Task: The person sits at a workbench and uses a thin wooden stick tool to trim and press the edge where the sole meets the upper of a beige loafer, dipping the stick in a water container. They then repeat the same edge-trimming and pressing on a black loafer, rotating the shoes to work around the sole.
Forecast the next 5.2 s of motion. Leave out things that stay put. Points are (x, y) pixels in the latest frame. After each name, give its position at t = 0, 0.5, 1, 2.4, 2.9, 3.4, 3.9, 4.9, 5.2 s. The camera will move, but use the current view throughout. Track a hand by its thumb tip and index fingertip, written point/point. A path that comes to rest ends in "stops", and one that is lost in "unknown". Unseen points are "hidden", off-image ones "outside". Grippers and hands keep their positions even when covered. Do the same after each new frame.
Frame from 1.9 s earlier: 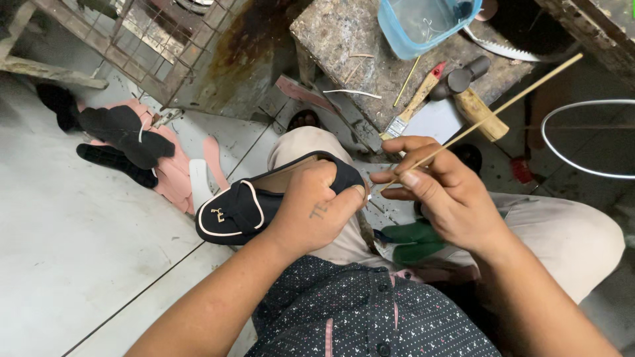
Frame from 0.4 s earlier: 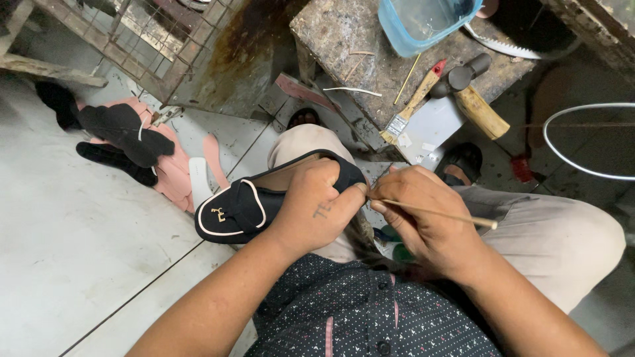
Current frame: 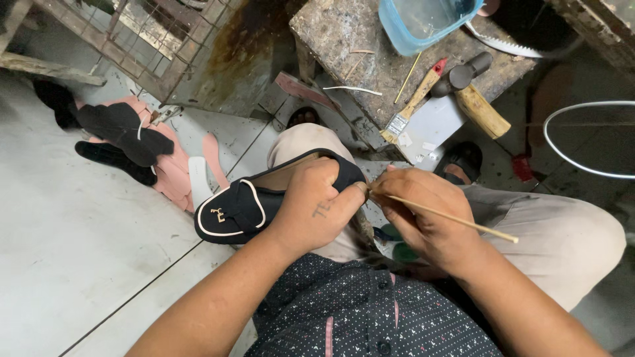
black loafer with white piping: (270, 198) (268, 196) (306, 177) (261, 190) (266, 197) stops
long thin wooden stick: (444, 215) (523, 207) (405, 160) (549, 44) (492, 171) (459, 211) (439, 212) (420, 166) (419, 171)
left hand: (362, 188)/(341, 193) (349, 184)/(350, 190) (333, 174)/(344, 175) (338, 176)/(344, 188) (343, 179)/(347, 188) (342, 182)/(346, 181) stops
right hand: (378, 203)/(379, 188) (413, 200)/(414, 189) (385, 193)/(374, 188) (505, 59)/(495, 57) (397, 184)/(393, 176) (371, 200)/(374, 188) (363, 202)/(366, 184) (360, 186)/(367, 180) (362, 193)/(367, 185)

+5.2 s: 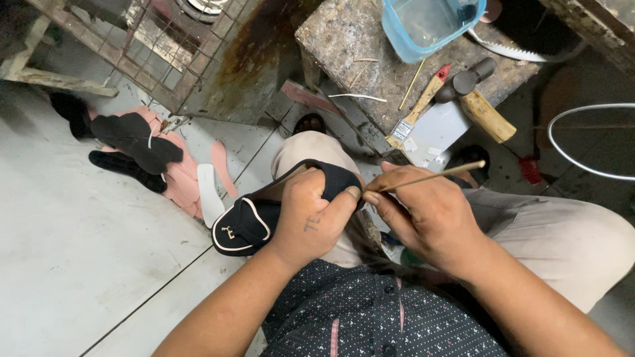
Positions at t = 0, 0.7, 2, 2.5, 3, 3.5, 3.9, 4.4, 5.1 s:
black loafer with white piping: (276, 206) (311, 181) (286, 206) (288, 207) (287, 206) (280, 196) (279, 205) (284, 207) (285, 206)
long thin wooden stick: (427, 178) (424, 145) (386, 134) (389, 139) (434, 138) (402, 84) (424, 68) stops
left hand: (354, 191)/(357, 190) (338, 185)/(347, 189) (367, 200)/(367, 199) (369, 199)/(367, 200) (369, 198)/(372, 197) (354, 190)/(359, 199) (358, 196)/(360, 202) (365, 198)/(364, 206) (367, 200)/(370, 202)
right hand: (370, 200)/(375, 192) (402, 180)/(389, 170) (377, 196)/(373, 188) (379, 204)/(374, 190) (415, 169)/(418, 156) (441, 103)/(437, 76) (397, 171)/(393, 166) (452, 158)/(446, 160) (396, 196)/(389, 197)

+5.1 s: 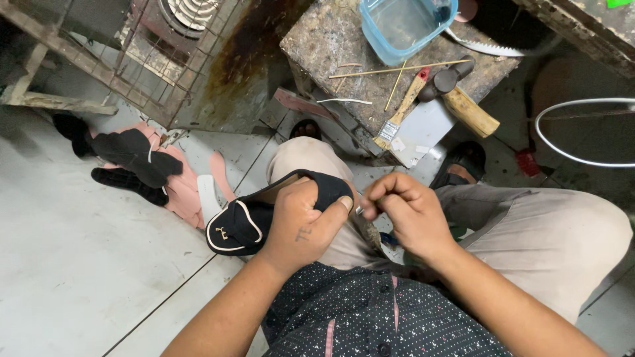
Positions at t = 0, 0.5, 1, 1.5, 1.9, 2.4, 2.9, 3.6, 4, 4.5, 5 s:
black loafer with white piping: (268, 210) (269, 211) (270, 211) (270, 214) (275, 212) (283, 216) (284, 220) (291, 219) (291, 219) (285, 211) (307, 224)
left hand: (347, 201)/(351, 203) (348, 200)/(351, 203) (348, 204)/(351, 197) (349, 207)/(352, 201) (348, 217)/(351, 210) (353, 220)/(358, 212) (351, 230)/(339, 229) (349, 234)/(334, 238) (353, 232)/(338, 242) (357, 219)/(357, 215) (382, 236)/(362, 227)
right hand: (381, 195)/(375, 197) (376, 199)/(371, 192) (363, 205)/(365, 196) (365, 204)/(370, 197) (365, 210)/(373, 202) (364, 214)/(371, 204) (366, 222)/(381, 215) (363, 229)/(385, 229) (366, 231)/(389, 232) (373, 220)/(393, 216) (399, 210)/(414, 207)

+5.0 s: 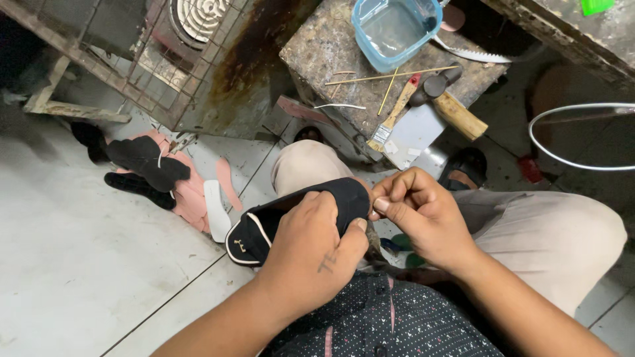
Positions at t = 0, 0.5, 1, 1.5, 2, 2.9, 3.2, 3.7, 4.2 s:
black loafer with white piping: (290, 213) (341, 272) (358, 299) outside outside (449, 265) (440, 304) (436, 313) (452, 325)
left hand: (361, 225)/(343, 217) (408, 309)/(409, 294) (393, 337)/(414, 317) outside outside outside/(389, 275) outside/(412, 277) outside/(427, 287) outside/(428, 285)
right hand: (383, 204)/(397, 201) (424, 263)/(443, 257) (437, 339)/(431, 306) outside/(459, 289) (474, 327)/(429, 280) (417, 329)/(462, 255) outside/(426, 292) (470, 317)/(420, 282) (463, 354)/(420, 320)

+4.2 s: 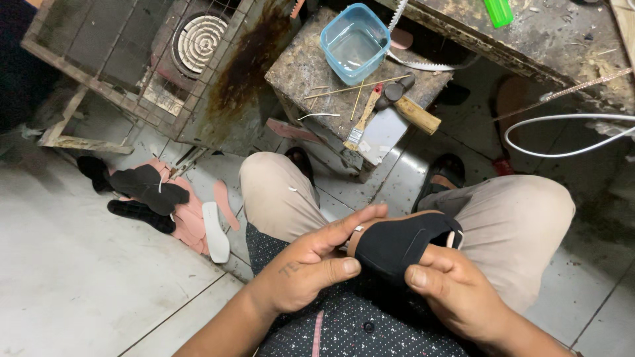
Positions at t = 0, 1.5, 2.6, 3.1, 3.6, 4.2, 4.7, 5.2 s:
black loafer with white piping: (402, 246) (429, 272) (300, 268) (341, 245) (336, 251) (334, 260) (341, 253) (336, 246)
left hand: (355, 267)/(378, 212) (362, 252)/(394, 232) (306, 183)/(357, 184) (333, 207)/(372, 189) (349, 254)/(364, 207) (355, 266)/(358, 224) (349, 253)/(356, 207) (353, 242)/(364, 203)
right hand: (416, 273)/(385, 260) (435, 313)/(390, 323) (380, 300)/(371, 256) (389, 260)/(388, 242) (383, 269)/(381, 257) (375, 279)/(378, 272) (393, 252)/(389, 230) (408, 257)/(396, 226)

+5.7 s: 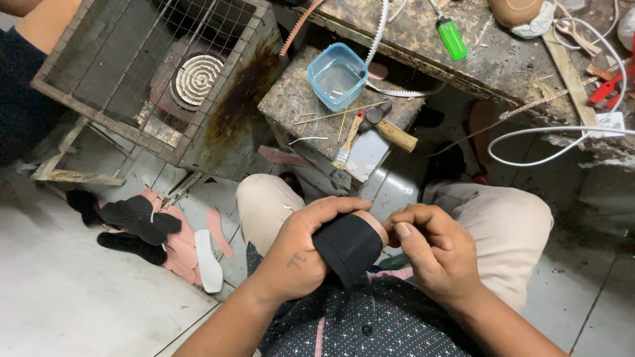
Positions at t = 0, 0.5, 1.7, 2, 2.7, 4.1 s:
black loafer with white piping: (349, 248) (367, 234) (412, 232) (425, 250) (408, 190) (352, 219)
left hand: (360, 241)/(363, 206) (382, 268)/(353, 193) (391, 203)/(392, 209) (406, 209)/(433, 239) (386, 185)/(405, 173) (282, 214)/(298, 212)
right hand: (403, 230)/(397, 222) (395, 262)/(404, 203) (458, 259)/(459, 223) (446, 284)/(448, 252) (431, 305)/(452, 293) (434, 238)/(430, 191)

